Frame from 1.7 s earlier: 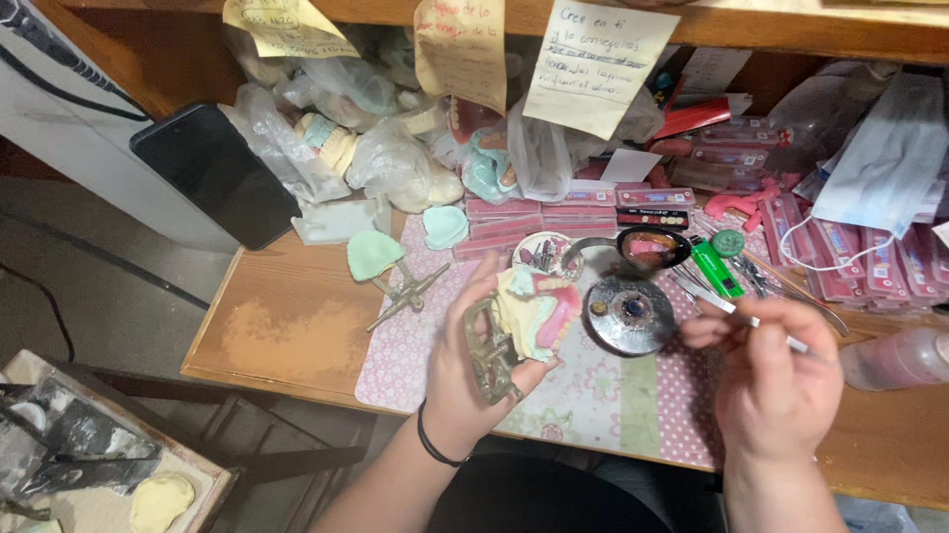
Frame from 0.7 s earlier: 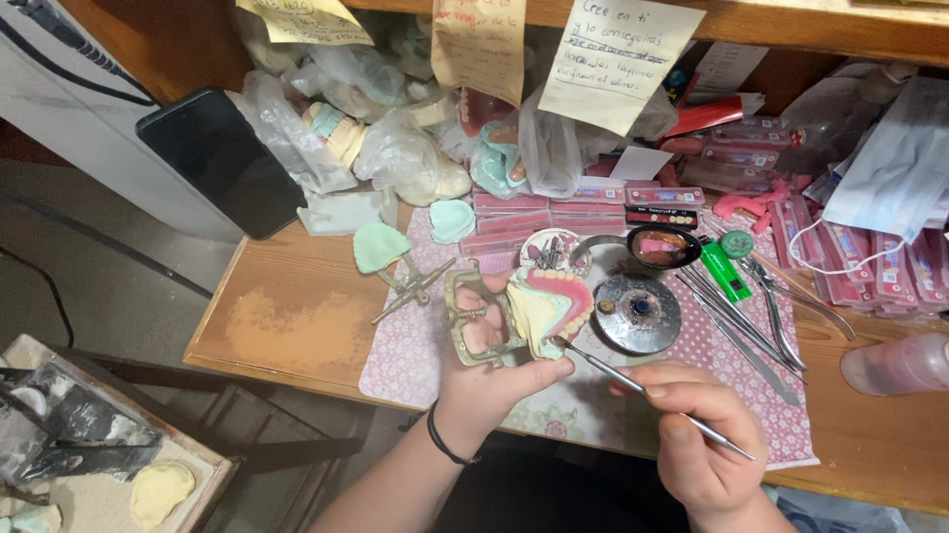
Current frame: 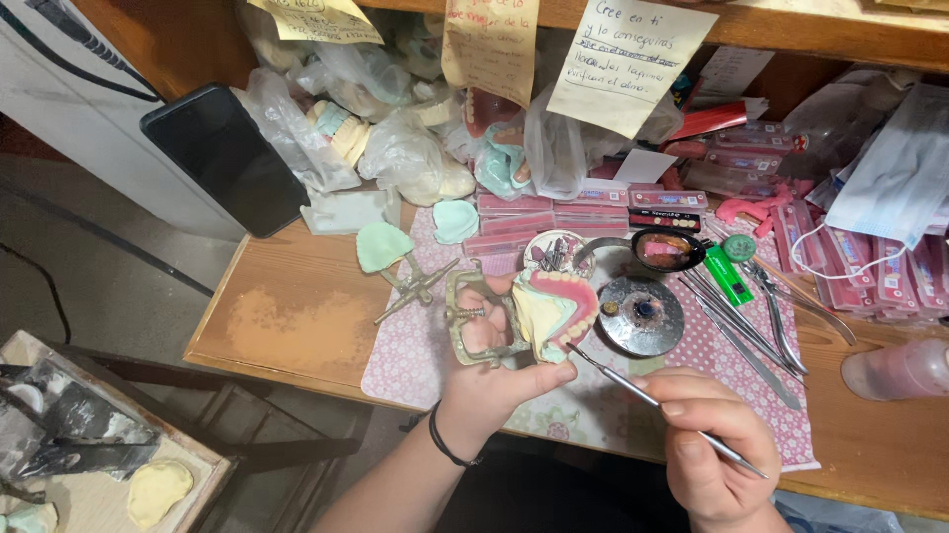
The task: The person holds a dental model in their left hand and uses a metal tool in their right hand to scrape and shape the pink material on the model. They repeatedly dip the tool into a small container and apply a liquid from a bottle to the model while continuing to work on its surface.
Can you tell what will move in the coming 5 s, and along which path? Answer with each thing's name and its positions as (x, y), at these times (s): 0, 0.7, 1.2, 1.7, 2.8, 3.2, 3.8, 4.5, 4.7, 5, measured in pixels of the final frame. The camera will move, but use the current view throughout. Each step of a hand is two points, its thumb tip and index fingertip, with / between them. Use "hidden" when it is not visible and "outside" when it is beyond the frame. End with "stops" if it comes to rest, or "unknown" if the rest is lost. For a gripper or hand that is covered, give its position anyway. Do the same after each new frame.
dental model with pink wax denture on metal articulator: (523, 315) (524, 315) (525, 315) (529, 318) (532, 326) (532, 326) (532, 329) (558, 356) (564, 361) (562, 363)
pointed metal wax carver: (667, 410) (668, 413) (678, 409) (792, 329) (657, 365) (652, 363) (811, 317) (737, 369) (741, 378) (741, 378)
left hand: (570, 369)/(518, 284) (568, 369)/(515, 290) (570, 370)/(518, 296) (572, 371)/(519, 290) (575, 387)/(524, 297) (571, 388)/(515, 305) (573, 384)/(516, 304) (593, 408)/(555, 309) (593, 413)/(557, 314) (587, 414)/(552, 315)
right hand: (687, 436)/(670, 417) (683, 434)/(666, 415) (694, 434)/(679, 410) (779, 321)/(776, 314) (688, 363)/(670, 357) (687, 360)/(667, 356) (802, 315)/(795, 306) (744, 384)/(738, 373) (779, 361)/(769, 351) (792, 364)/(778, 350)

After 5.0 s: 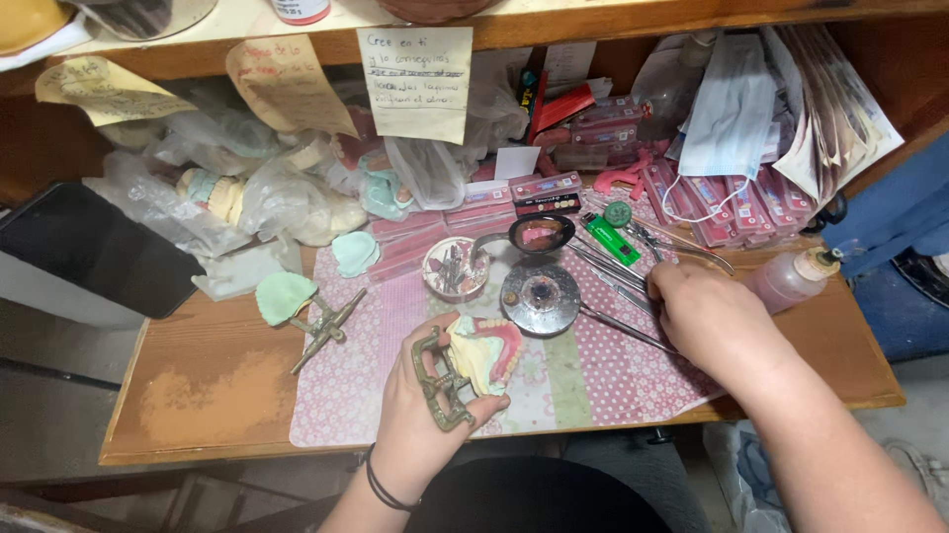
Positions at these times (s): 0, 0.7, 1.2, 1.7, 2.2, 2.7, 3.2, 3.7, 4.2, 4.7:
dental model with pink wax denture on metal articulator: (467, 364) (466, 370) (462, 368) (461, 370) (460, 370) (460, 370) (459, 370) (458, 369) (435, 363) (433, 365)
long double-ended metal wax spatula: (615, 272) (635, 400) (582, 441) (579, 451) (576, 456) (571, 459) (574, 460) (578, 458) (624, 423) (569, 454)
left hand: (501, 405)/(447, 322) (495, 398)/(439, 334) (492, 394)/(438, 346) (493, 396)/(439, 351) (490, 396)/(438, 354) (494, 396)/(439, 350) (494, 397)/(439, 351) (494, 398)/(436, 350) (480, 406)/(425, 344) (489, 408)/(417, 357)
right hand: (676, 308)/(664, 299) (578, 397)/(585, 395) (525, 411)/(539, 418) (518, 409)/(533, 421) (514, 411)/(533, 424) (511, 413)/(535, 425) (517, 410)/(536, 427) (517, 408)/(537, 427) (552, 397)/(568, 388) (510, 427)/(533, 430)

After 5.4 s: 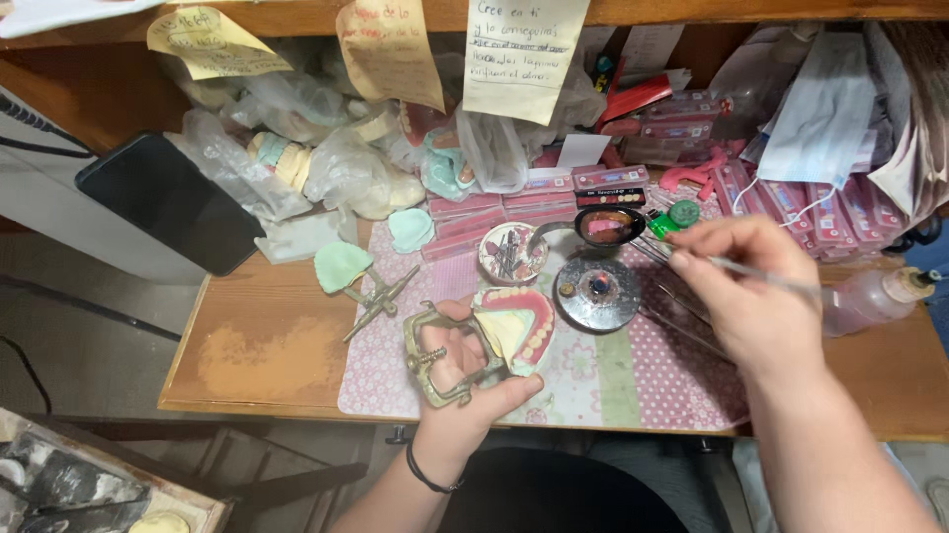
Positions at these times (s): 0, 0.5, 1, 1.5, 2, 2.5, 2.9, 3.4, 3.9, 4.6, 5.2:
dental model with pink wax denture on metal articulator: (482, 342) (485, 318) (466, 309) (495, 321) (521, 329) (542, 325) (522, 319) (518, 300) (507, 307) (499, 307) (494, 309)
long double-ended metal wax spatula: (734, 266) (762, 206) (745, 367) (717, 380) (724, 390) (748, 305) (725, 320) stops
plastic nozzle bottle of pink liquid: (872, 299) (872, 299) (872, 299) (872, 299) (872, 299) (872, 299) (872, 299) (830, 336) (597, 386) (594, 383) (587, 365)
left hand: (536, 383)/(474, 323) (533, 358)/(472, 297) (519, 345)/(449, 276) (525, 359)/(441, 274) (532, 349)/(476, 299) (556, 366)/(511, 272) (546, 369)/(497, 268) (520, 370)/(483, 262) (498, 356)/(482, 265) (476, 349)/(472, 267) (458, 343)/(474, 270)
right hand: (678, 256)/(704, 258) (671, 214)/(698, 217) (653, 333)/(675, 332) (645, 348)/(666, 347) (654, 345)/(666, 334) (758, 327)/(768, 313) (831, 322)/(860, 345) (782, 345)/(874, 321) (573, 429)/(603, 353) (569, 417)/(600, 354) (564, 389)/(598, 337)

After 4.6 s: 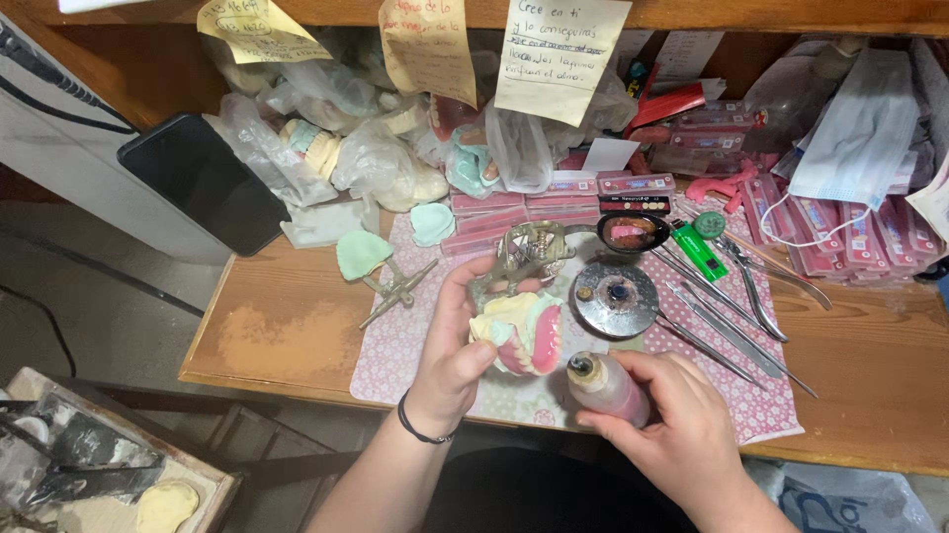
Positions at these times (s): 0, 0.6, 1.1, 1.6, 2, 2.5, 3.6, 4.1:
dental model with pink wax denture on metal articulator: (519, 306) (514, 309) (492, 297) (485, 292) (484, 294) (481, 291) (488, 277) (493, 279)
plastic nozzle bottle of pink liquid: (608, 391) (601, 372) (574, 362) (549, 380) (567, 348) (566, 351) (583, 344) (578, 346)
left hand: (494, 346)/(493, 265) (476, 339)/(495, 268) (443, 315)/(490, 291) (434, 304)/(484, 295) (430, 301)/(487, 297) (426, 296)/(483, 293) (448, 312)/(477, 274) (459, 321)/(475, 268)
right hand: (580, 423)/(616, 362) (577, 395)/(616, 344) (548, 396)/(594, 332) (521, 414)/(562, 355) (542, 378)/(589, 326) (539, 381)/(585, 329) (549, 372)/(599, 317) (543, 372)/(603, 320)

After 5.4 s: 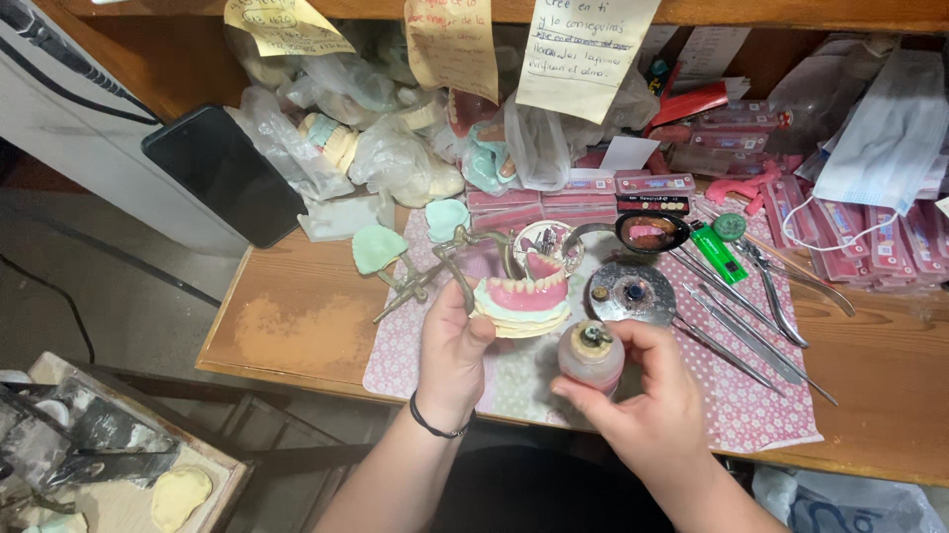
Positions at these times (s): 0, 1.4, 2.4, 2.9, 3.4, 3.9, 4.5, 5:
dental model with pink wax denture on metal articulator: (513, 287) (522, 280) (529, 312) (526, 307) (523, 303) (526, 308) (527, 307) (542, 314)
plastic nozzle bottle of pink liquid: (590, 360) (583, 369) (608, 386) (616, 380) (662, 374) (614, 379) stops
left hand: (484, 328)/(495, 279) (544, 339)/(502, 304) (534, 347)/(497, 302) (533, 348)/(483, 304) (545, 354)/(463, 274) (544, 350)/(474, 267) (541, 351)/(468, 266) (544, 358)/(499, 276)
right hand: (560, 389)/(613, 332) (553, 401)/(601, 339) (578, 422)/(622, 358) (587, 415)/(633, 353) (628, 409)/(690, 343) (587, 414)/(627, 349) (595, 408)/(640, 345) (592, 406)/(631, 346)

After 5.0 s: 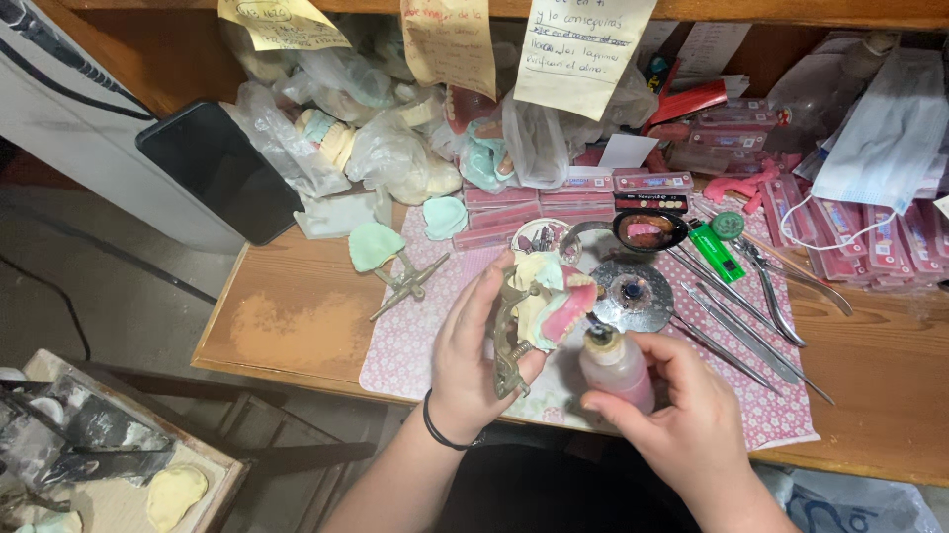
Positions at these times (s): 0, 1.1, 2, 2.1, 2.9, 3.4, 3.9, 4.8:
dental model with pink wax denture on metal articulator: (540, 311) (527, 301) (530, 299) (529, 299) (527, 303) (550, 315) (560, 328) (546, 319)
plastic nozzle bottle of pink liquid: (615, 370) (636, 375) (642, 368) (640, 375) (630, 366) (921, 357) (942, 352) (942, 352)
left hand: (541, 354)/(496, 273) (540, 365)/(486, 255) (527, 370)/(508, 259) (525, 372)/(507, 272) (507, 359)/(515, 264) (548, 385)/(537, 280) (562, 394)/(555, 287) (538, 386)/(545, 275)
right hand: (589, 404)/(629, 343) (613, 416)/(646, 345) (617, 403)/(656, 337) (619, 412)/(653, 342) (602, 400)/(645, 334) (869, 365)/outside (904, 383)/(943, 388) (820, 363)/(818, 354)

